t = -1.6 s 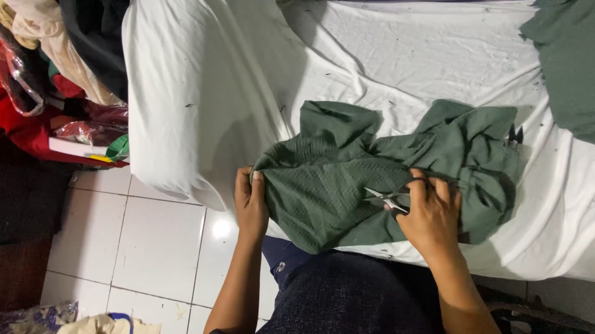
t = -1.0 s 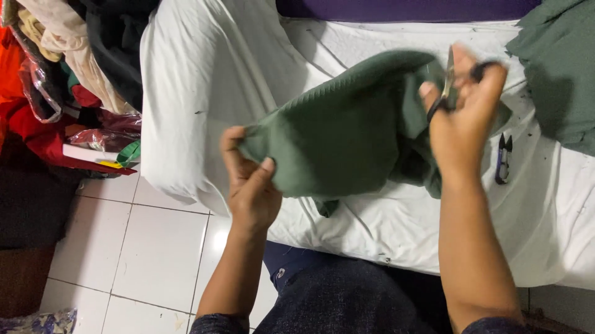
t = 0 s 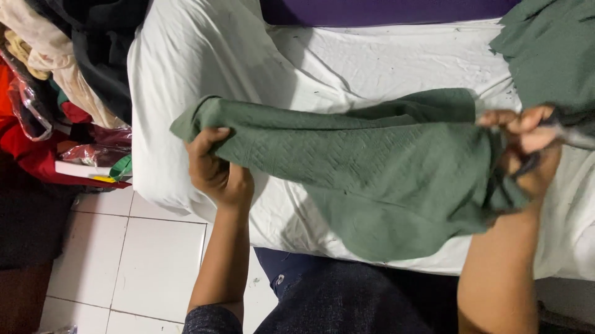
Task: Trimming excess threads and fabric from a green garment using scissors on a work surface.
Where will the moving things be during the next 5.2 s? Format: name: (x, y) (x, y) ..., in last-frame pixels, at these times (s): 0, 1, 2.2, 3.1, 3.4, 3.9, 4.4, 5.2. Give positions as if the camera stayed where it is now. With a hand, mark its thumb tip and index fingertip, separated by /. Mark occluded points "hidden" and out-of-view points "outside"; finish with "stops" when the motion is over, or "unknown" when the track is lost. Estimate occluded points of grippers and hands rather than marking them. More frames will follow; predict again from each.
green collared shirt: (367, 162) (368, 142) (364, 145) (361, 145) (355, 145) (358, 151) stops
black-handled scissors: (553, 135) (509, 156) (468, 149) (487, 181) (387, 174) (463, 171) (389, 133) (380, 128)
left hand: (230, 140)/(221, 131) (257, 121)/(257, 112) (304, 109)/(279, 76) (271, 172)/(261, 162) (298, 172)/(297, 169) (284, 167)/(267, 154) (286, 158)/(281, 139) (325, 155)/(326, 133)
right hand: (498, 156)/(527, 125) (465, 156)/(496, 142) (441, 158)/(471, 156) (462, 175)/(491, 165) (388, 184)/(401, 165) (437, 179)/(460, 170) (380, 143)/(403, 129) (384, 141)/(394, 126)

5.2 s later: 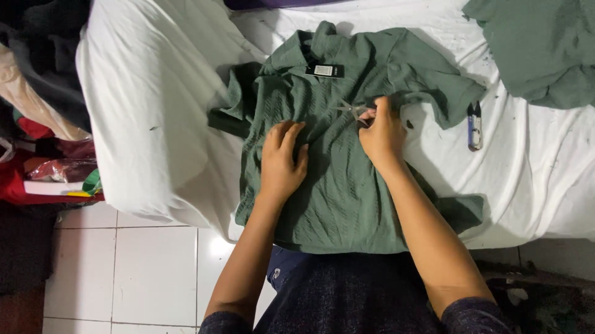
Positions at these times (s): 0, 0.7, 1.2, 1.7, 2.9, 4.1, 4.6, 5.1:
green collared shirt: (339, 139) (340, 142) (335, 138) (345, 76) (352, 144) (347, 142) (342, 141) (338, 142)
black-handled scissors: (359, 110) (467, 227) (396, 79) hidden (393, 165) (348, 147) (335, 153) (328, 157)
left hand: (305, 145)/(303, 123) (281, 138)/(279, 125) (242, 106)/(245, 104) (168, 76)/(145, 53) (298, 178)/(291, 154) (298, 149)/(290, 132) (296, 144)/(288, 139) (295, 145)/(289, 142)
right hand: (365, 124)/(373, 107) (445, 235)/(453, 224) (388, 95)/(404, 87) unknown

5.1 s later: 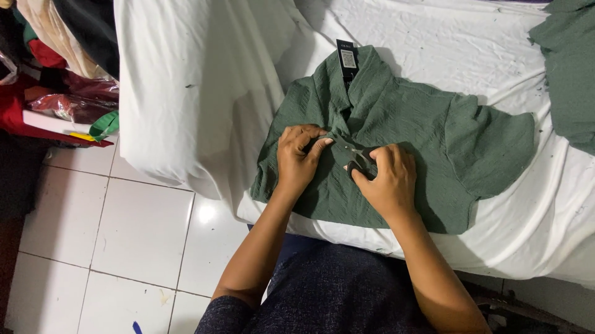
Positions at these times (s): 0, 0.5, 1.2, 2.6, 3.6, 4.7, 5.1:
black-handled scissors: (358, 156) (355, 155) (391, 147) (393, 149) (350, 142) (375, 148) (370, 143)
left hand: (330, 137)/(325, 132) (332, 139)/(325, 132) (330, 141)/(324, 134) (339, 141)/(338, 133) (334, 143)/(339, 132) (340, 148)/(338, 133) (342, 149)/(340, 131)
right hand: (357, 172)/(373, 159) (357, 170)/(371, 159) (375, 155)/(396, 153) (375, 149)/(402, 143) (346, 148)/(374, 136) (358, 149)/(387, 140) (357, 148)/(383, 138)

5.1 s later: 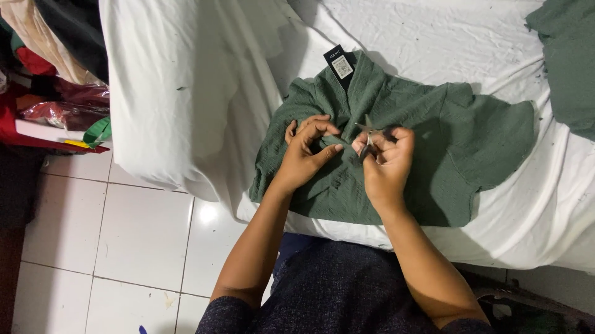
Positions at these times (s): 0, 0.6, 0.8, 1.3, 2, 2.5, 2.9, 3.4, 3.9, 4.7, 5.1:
green collared shirt: (381, 144) (384, 141) (384, 140) (390, 138) (395, 138) (396, 138) (395, 142) (392, 142) (390, 147) (386, 158) (385, 157)
black-handled scissors: (369, 136) (367, 143) (374, 164) (356, 180) (357, 177) (377, 179) (411, 151) (372, 137) (441, 151) (495, 130) (519, 130)
left hand: (340, 144)/(337, 126) (344, 140)/(344, 137) (337, 143)/(337, 140) (340, 148)/(340, 149) (339, 147)/(340, 149) (342, 165)/(341, 170) (354, 208)/(358, 199) (350, 163)/(358, 149) (344, 154)/(343, 143) (337, 144)/(336, 133) (362, 134)/(365, 130)
right hand: (355, 142)/(382, 131) (352, 149)/(379, 138) (358, 175)/(361, 176) (354, 191)/(349, 205) (353, 182)/(351, 200) (379, 186)/(370, 201) (388, 157)/(410, 147) (376, 142)/(390, 126) (426, 145)/(462, 144) (469, 136)/(516, 135) (495, 134)/(541, 133)

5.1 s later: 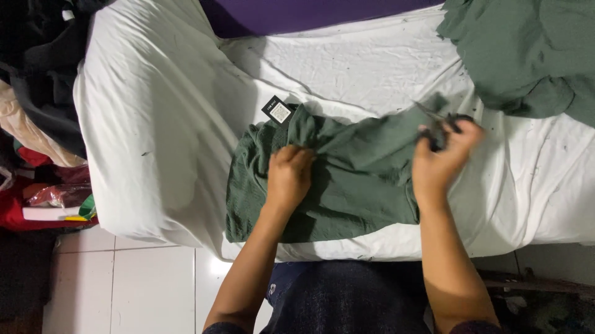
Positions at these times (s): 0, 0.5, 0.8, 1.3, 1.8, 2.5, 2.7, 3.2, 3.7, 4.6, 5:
green collared shirt: (335, 172) (325, 173) (324, 169) (325, 172) (324, 169) stops
black-handled scissors: (439, 123) (430, 201) (370, 182) (358, 192) (340, 192) (321, 197) (353, 191) (318, 199) (351, 216) (325, 179) (372, 189)
left hand: (311, 156)/(313, 152) (271, 189)/(279, 174) (316, 191)/(318, 174) (315, 204)/(315, 193) (316, 207)/(312, 200) (313, 203)/(309, 196) (314, 203)/(310, 196) (313, 203)/(310, 196) (313, 204)/(310, 196) (322, 194)/(309, 204) (321, 195)/(309, 204)
right hand: (424, 131)/(454, 122) (415, 196)/(451, 197) (373, 188)/(386, 177) (350, 191)/(363, 179) (341, 191)/(352, 180) (322, 198)/(334, 189) (335, 191)/(352, 180) (320, 201)/(331, 189) (334, 223)/(348, 207) (330, 181)/(339, 168) (346, 196)/(364, 182)

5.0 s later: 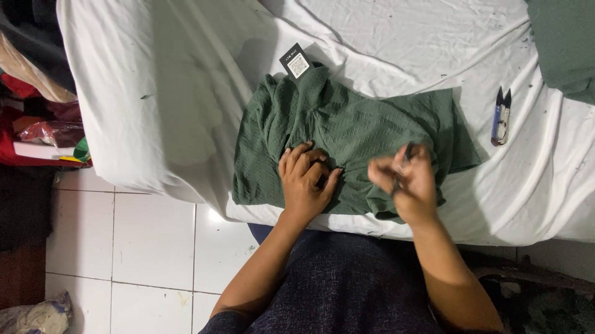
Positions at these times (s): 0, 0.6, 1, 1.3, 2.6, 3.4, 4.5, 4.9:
black-handled scissors: (400, 170) (440, 152) (396, 149) (384, 153) (388, 145) hidden (431, 155) (378, 146)
left hand: (340, 168)/(326, 176) (307, 140)/(307, 142) (320, 162)/(315, 140) (322, 168)/(318, 154) (314, 161)/(311, 147) (317, 151)/(322, 146) (334, 195)/(336, 191) (287, 114)/(272, 94)
right hand: (368, 174)/(393, 160) (418, 150)/(451, 144) (377, 153)/(408, 138) (370, 156)/(394, 142) (378, 151)/(402, 137) (564, 327)/(523, 323) (396, 160)/(415, 144) (372, 153)/(390, 131)

